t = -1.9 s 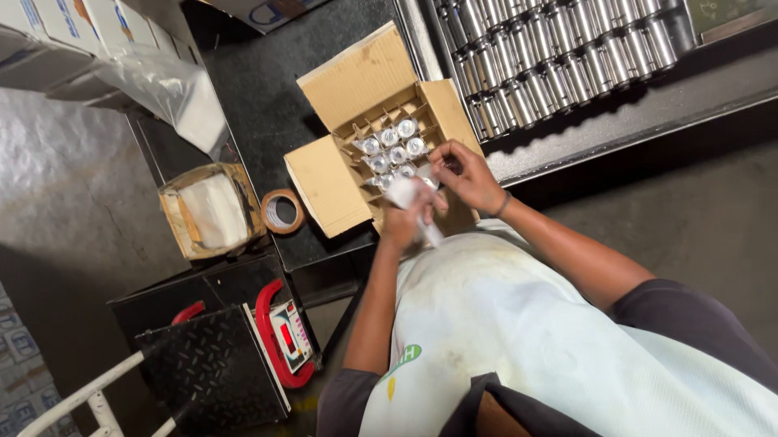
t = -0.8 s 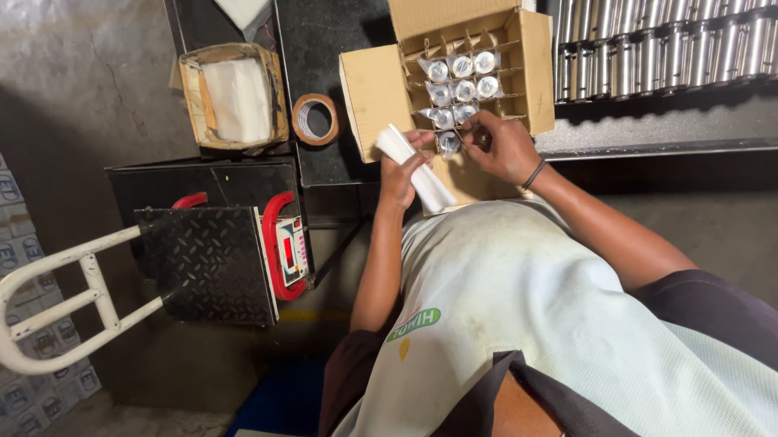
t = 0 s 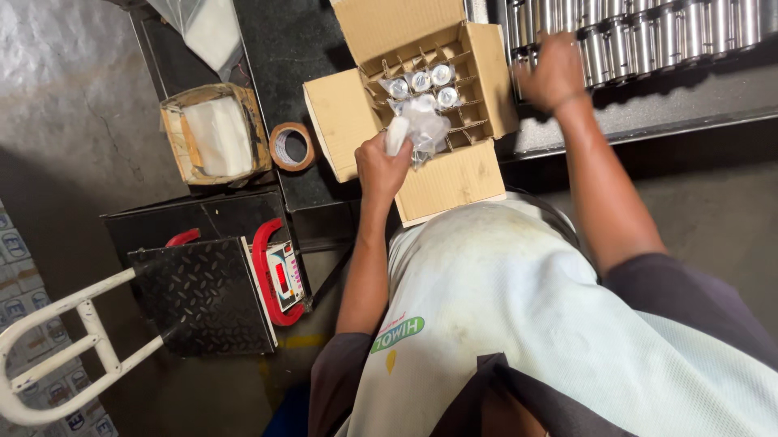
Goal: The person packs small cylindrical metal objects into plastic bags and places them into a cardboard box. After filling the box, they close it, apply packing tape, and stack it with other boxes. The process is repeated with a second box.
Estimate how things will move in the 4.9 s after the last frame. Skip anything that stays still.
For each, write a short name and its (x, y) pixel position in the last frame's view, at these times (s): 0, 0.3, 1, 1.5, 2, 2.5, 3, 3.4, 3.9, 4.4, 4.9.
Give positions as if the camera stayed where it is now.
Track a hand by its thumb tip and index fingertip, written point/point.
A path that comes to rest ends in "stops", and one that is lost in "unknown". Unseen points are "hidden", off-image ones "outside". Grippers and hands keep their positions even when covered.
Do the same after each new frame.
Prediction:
folded bundle of white plastic bags: (396, 136) (411, 139) (383, 199) (415, 169) (412, 140) (419, 144) (386, 177) (396, 183) (411, 161) (409, 136) (430, 132)
shiny metal cylinder: hidden (508, 40) (404, 159) hidden hidden hidden hidden hidden hidden hidden hidden
shiny metal cylinder: hidden hidden hidden hidden hidden (470, 136) (456, 147) (437, 150) hidden hidden hidden
small clear plastic bag: (424, 125) (437, 124) (401, 160) hidden hidden hidden hidden hidden hidden hidden hidden
small clear plastic bag: hidden hidden hidden (424, 122) (433, 125) (441, 114) (426, 136) (437, 150) hidden hidden hidden
small clear plastic bag: hidden hidden hidden hidden hidden hidden hidden hidden (453, 135) (444, 130) (458, 116)
left hand: (411, 136)/(401, 142) (427, 132)/(420, 130) (368, 167)/(374, 175) (401, 145)/(405, 135) (428, 143)/(415, 140) (438, 137)/(437, 134) (383, 145)/(387, 149) (396, 157)/(401, 152) (427, 127)/(427, 119) (429, 135)/(420, 133) (448, 129)/(445, 127)
right hand: (501, 70)/(526, 35) (518, 50)/(517, 67) (424, 160)/(407, 145) (440, 110)/(441, 114) (507, 119)/(532, 82) (495, 139)/(483, 134) (455, 160)/(455, 134) (443, 148)/(448, 125) (453, 122)/(457, 126) (537, 96)/(571, 70) (526, 112)/(510, 123)

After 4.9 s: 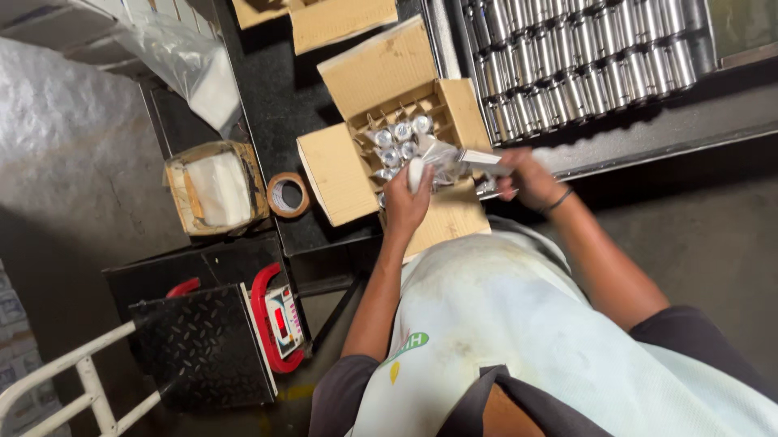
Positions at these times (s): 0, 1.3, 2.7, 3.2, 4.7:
folded bundle of white plastic bags: (416, 175) (398, 210) (415, 165) (437, 192) (415, 174)
shiny metal cylinder: (484, 163) (442, 185) stops
shiny metal cylinder: hidden hidden (557, 102) (463, 167) hidden
small clear plastic bag: (440, 159) (442, 185) stops
left hand: (432, 171)/(429, 169) (405, 183)/(401, 174) (432, 164)/(427, 170) (442, 197)/(448, 176) (431, 178)/(425, 179)
right hand: (502, 152)/(489, 162) (436, 173)/(445, 166) (553, 117)/(572, 120) (470, 177)/(468, 167) (439, 192)/(440, 169)

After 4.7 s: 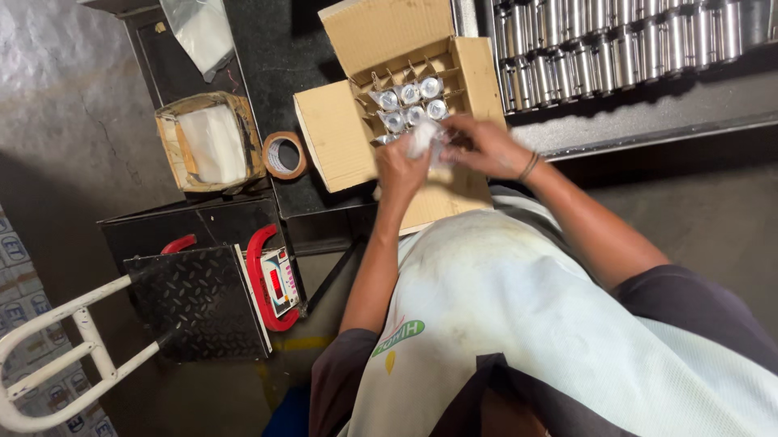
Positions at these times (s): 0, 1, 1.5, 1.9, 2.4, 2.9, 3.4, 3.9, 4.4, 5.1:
folded bundle of white plastic bags: (419, 140) (413, 160) (383, 208) (412, 181) (409, 141) (405, 141) (377, 182) (390, 197) (392, 154) (423, 178)
shiny metal cylinder: hidden (440, 141) (391, 143) hidden hidden hidden hidden (382, 150) stops
shiny metal cylinder: hidden hidden hidden hidden hidden (493, 93) (398, 128) (376, 130) stops
small clear plastic bag: (438, 146) (437, 152) (392, 145) hidden hidden hidden hidden (382, 150) stops
small clear plastic bag: hidden hidden hidden (392, 146) (436, 137) (423, 129) (390, 135) (376, 130) stops
small clear plastic bag: hidden hidden hidden hidden hidden hidden hidden hidden (410, 124) (459, 190)
left hand: (437, 145)/(430, 145) (423, 144)/(423, 136) (380, 181)/(384, 177) (393, 157)/(392, 140) (422, 143)/(416, 139) (420, 136)/(412, 137) (358, 139)/(369, 149) (390, 172)/(393, 162) (409, 131)/(408, 129) (448, 158)/(445, 160)
right hand: (443, 161)/(447, 136) (448, 141)/(450, 125) (394, 137)/(392, 123) (408, 150)/(413, 143) (466, 132)/(477, 84) (507, 82)/(501, 106) (395, 132)/(390, 118) (383, 134)/(359, 114) (436, 131)/(446, 128) (448, 165)/(441, 137)

